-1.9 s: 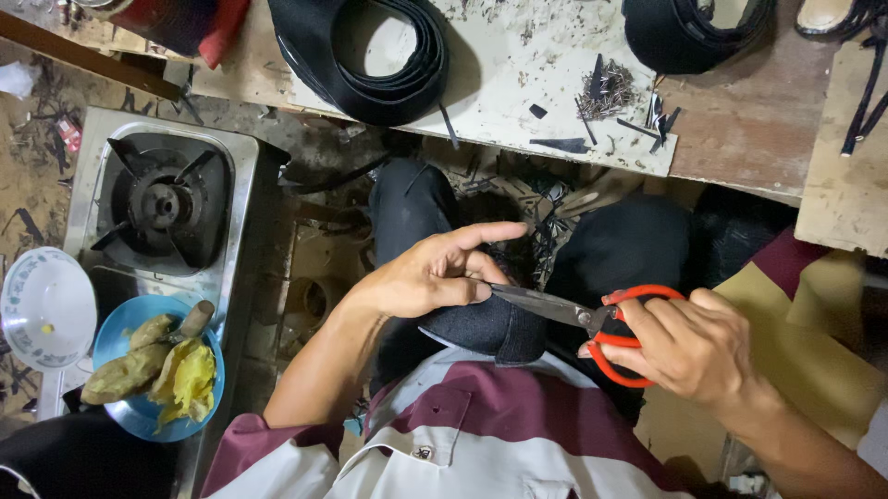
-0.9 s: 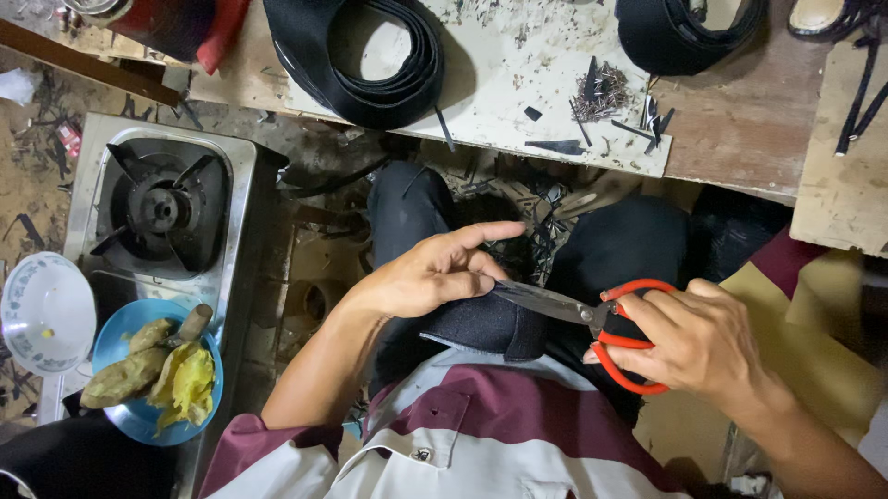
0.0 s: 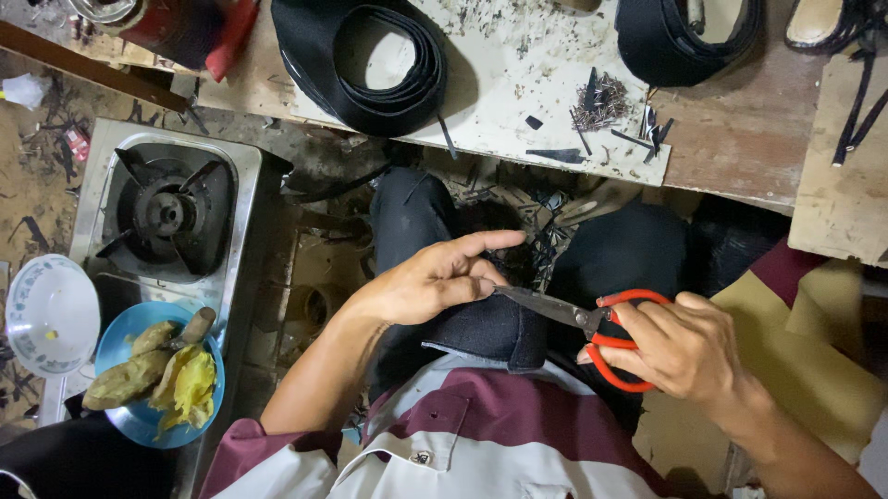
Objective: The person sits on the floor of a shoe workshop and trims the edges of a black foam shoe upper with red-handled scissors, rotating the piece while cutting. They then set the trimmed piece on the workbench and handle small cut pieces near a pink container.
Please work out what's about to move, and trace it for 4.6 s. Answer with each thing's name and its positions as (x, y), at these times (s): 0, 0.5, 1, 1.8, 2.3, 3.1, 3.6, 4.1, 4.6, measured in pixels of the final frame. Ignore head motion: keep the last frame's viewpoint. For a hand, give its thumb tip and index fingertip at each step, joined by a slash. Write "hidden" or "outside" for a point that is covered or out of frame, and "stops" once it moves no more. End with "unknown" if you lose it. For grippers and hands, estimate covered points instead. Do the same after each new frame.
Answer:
red-handled scissors: (591, 323) (590, 324) (645, 303) (560, 325) (545, 316) (576, 298) (606, 251) (596, 288) (611, 306)
black shoe upper: (488, 334) (492, 336) (468, 240) (322, 33) (310, 31) stops
black shoe upper: (652, 50) (652, 50) (652, 50) (652, 50) (652, 50) (580, 147) (509, 325) (428, 300) (500, 207)
left hand: (484, 293)/(520, 238) (487, 298)/(525, 238) (424, 270)/(415, 196) (450, 110)/(420, 48) (622, 132)/(659, 64) (536, 167)/(548, 149) (517, 245)/(530, 221) (509, 257)/(495, 174) (495, 265)/(499, 198)
right hand: (592, 358)/(615, 303) (596, 359)/(617, 304) (618, 329)/(647, 302) (553, 342)/(573, 318) (534, 333)/(557, 310) (559, 307)/(567, 302) (565, 274)/(584, 253) (580, 326)/(606, 286) (607, 347)/(633, 291)

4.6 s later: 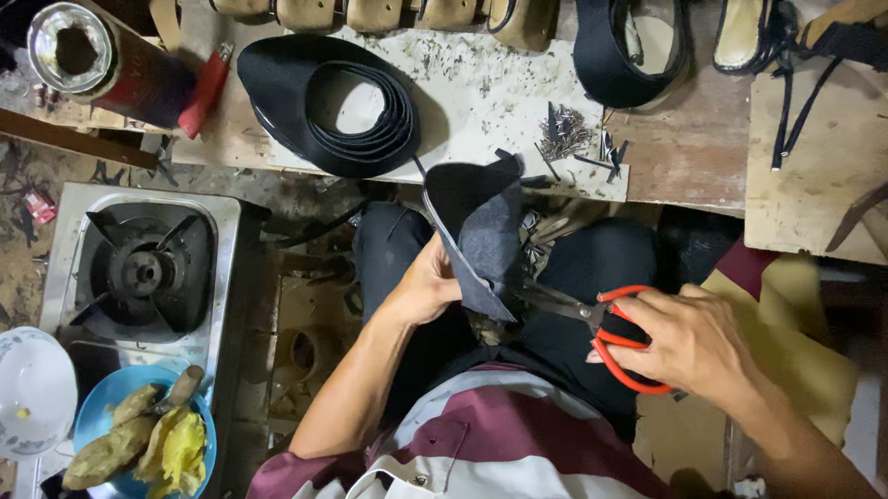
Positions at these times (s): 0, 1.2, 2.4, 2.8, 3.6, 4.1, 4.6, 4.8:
red-handled scissors: (595, 317) (575, 323) (547, 318) (546, 320) (574, 298) (547, 298) (561, 306) (563, 329)
black shoe upper: (479, 236) (475, 285) (476, 323) (478, 322) (442, 349) (448, 363) (476, 354) (463, 362)
left hand: (480, 290)/(476, 224) (486, 268)/(458, 212) (489, 287)/(466, 235) (492, 287)/(467, 232) (499, 290)/(486, 250) (482, 270)/(486, 264) (480, 287)/(473, 252) (472, 289)/(457, 251)
right hand: (597, 358)/(614, 302) (563, 360)/(584, 322) (543, 349)/(569, 314) (543, 347)/(563, 322) (554, 323)/(554, 307) (520, 329)/(540, 307) (542, 334)/(564, 318) (549, 372)/(573, 324)

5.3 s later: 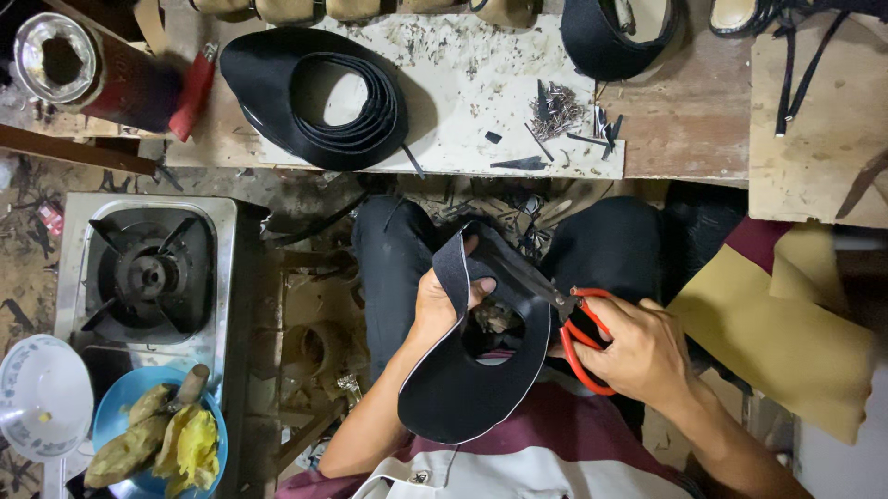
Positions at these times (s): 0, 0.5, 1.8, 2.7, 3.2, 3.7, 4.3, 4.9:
red-handled scissors: (565, 306) (568, 308) (575, 297) (581, 291) (590, 299) (614, 271) (700, 232) (582, 337)
black shoe upper: (465, 367) (462, 370) (452, 275) (451, 270) (447, 271) (489, 379) (598, 228) (412, 317)
left hand: (489, 286)/(475, 249) (493, 288)/(479, 246) (487, 305)/(468, 228) (490, 307)/(477, 226) (483, 311)/(481, 227) (510, 356)/(543, 324) (472, 265)/(478, 249) (481, 255)/(474, 229)
right hand: (570, 341)/(581, 300) (562, 352)/(578, 304) (568, 335)/(590, 291) (583, 323)/(598, 275) (590, 340)/(611, 286) (587, 296)/(602, 253) (631, 241)/(659, 236) (552, 324)/(564, 309)

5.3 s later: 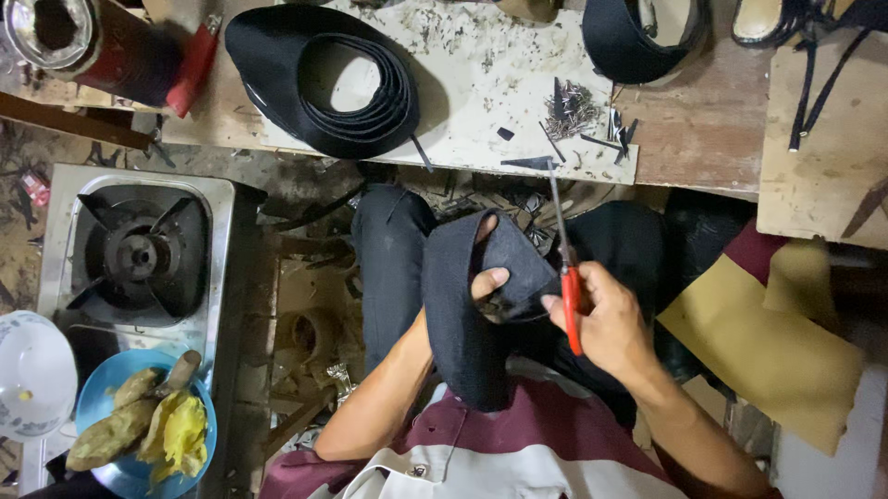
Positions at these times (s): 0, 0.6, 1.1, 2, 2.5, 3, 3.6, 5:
red-handled scissors: (569, 273) (582, 312) (575, 309) (568, 304) (568, 299) (567, 299) (563, 295) (559, 289)
black shoe upper: (465, 305) (440, 308) (437, 309) (442, 322) (442, 315) (443, 323) (444, 330) (429, 314)
left hand: (500, 277)/(490, 224) (479, 266)/(455, 206) (479, 272)/(453, 210) (495, 269)/(454, 214) (487, 274)/(460, 210) (497, 279)/(468, 216) (499, 287)/(471, 227) (497, 284)/(460, 222)
right hand: (545, 302)/(566, 283) (570, 345)/(604, 310) (564, 342)/(596, 302) (560, 339)/(592, 299) (560, 336)/(590, 295) (562, 333)/(589, 289) (559, 328)/(586, 287) (551, 324)/(582, 282)

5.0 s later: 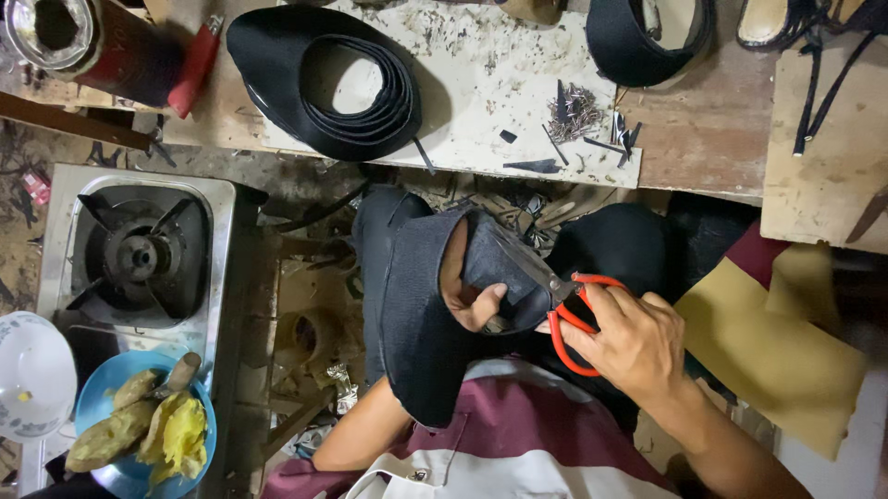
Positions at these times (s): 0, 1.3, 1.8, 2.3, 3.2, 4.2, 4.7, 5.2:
red-handled scissors: (561, 292) (562, 291) (570, 286) (568, 288) (573, 284) (526, 323) (655, 255) (653, 252)
black shoe upper: (430, 316) (430, 320) (421, 314) (423, 316) (448, 312) (494, 291) (640, 333) (638, 331)
left hand: (498, 287)/(462, 225) (504, 285)/(464, 226) (501, 292)/(468, 218) (503, 296)/(473, 225) (502, 306)/(485, 226) (517, 297)/(501, 293) (463, 269)/(480, 221) (490, 277)/(539, 273)
right hand: (553, 327)/(584, 286) (552, 330)/(585, 299) (566, 321)/(594, 282) (558, 328)/(582, 285) (571, 317)/(598, 282) (520, 370)/(523, 331) (680, 275)/(637, 282) (685, 270)/(635, 286)

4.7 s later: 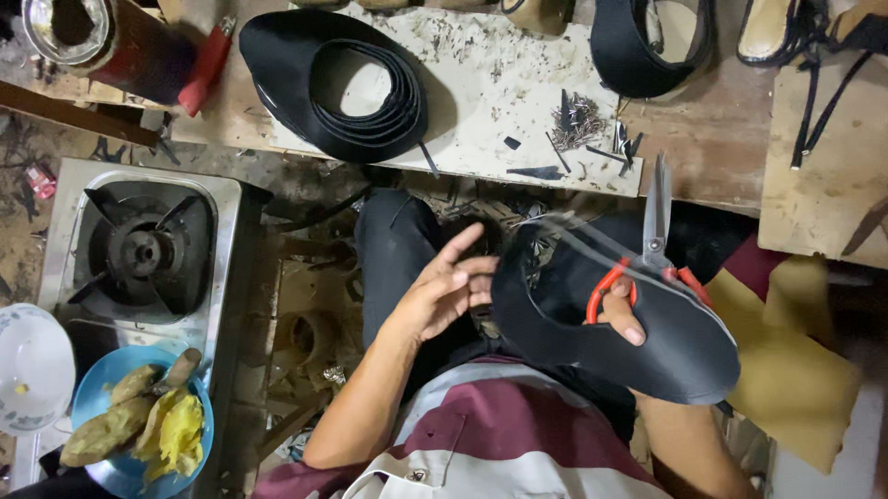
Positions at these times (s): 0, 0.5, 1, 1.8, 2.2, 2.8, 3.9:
red-handled scissors: (653, 263) (652, 260) (623, 271) (570, 303) (550, 303) (538, 302) (532, 309)
black shoe upper: (638, 340) (636, 338) (472, 180) (292, 60) stops
black shoe upper: (620, 55) (620, 55) (620, 55) (620, 55) (620, 55) (620, 55) (678, 6)
left hand: (464, 273)/(481, 225) (490, 281)/(538, 279) (413, 307)/(408, 287) (459, 165)/(440, 92) (636, 130)/(660, 52) (638, 117)/(640, 61) (646, 116)/(633, 92)
right hand: (678, 283)/(636, 290) (684, 278)/(634, 294) (607, 294)/(590, 288) (553, 317)/(550, 318) (533, 316)/(535, 316) (521, 318)/(526, 321) (515, 324)/(536, 326)

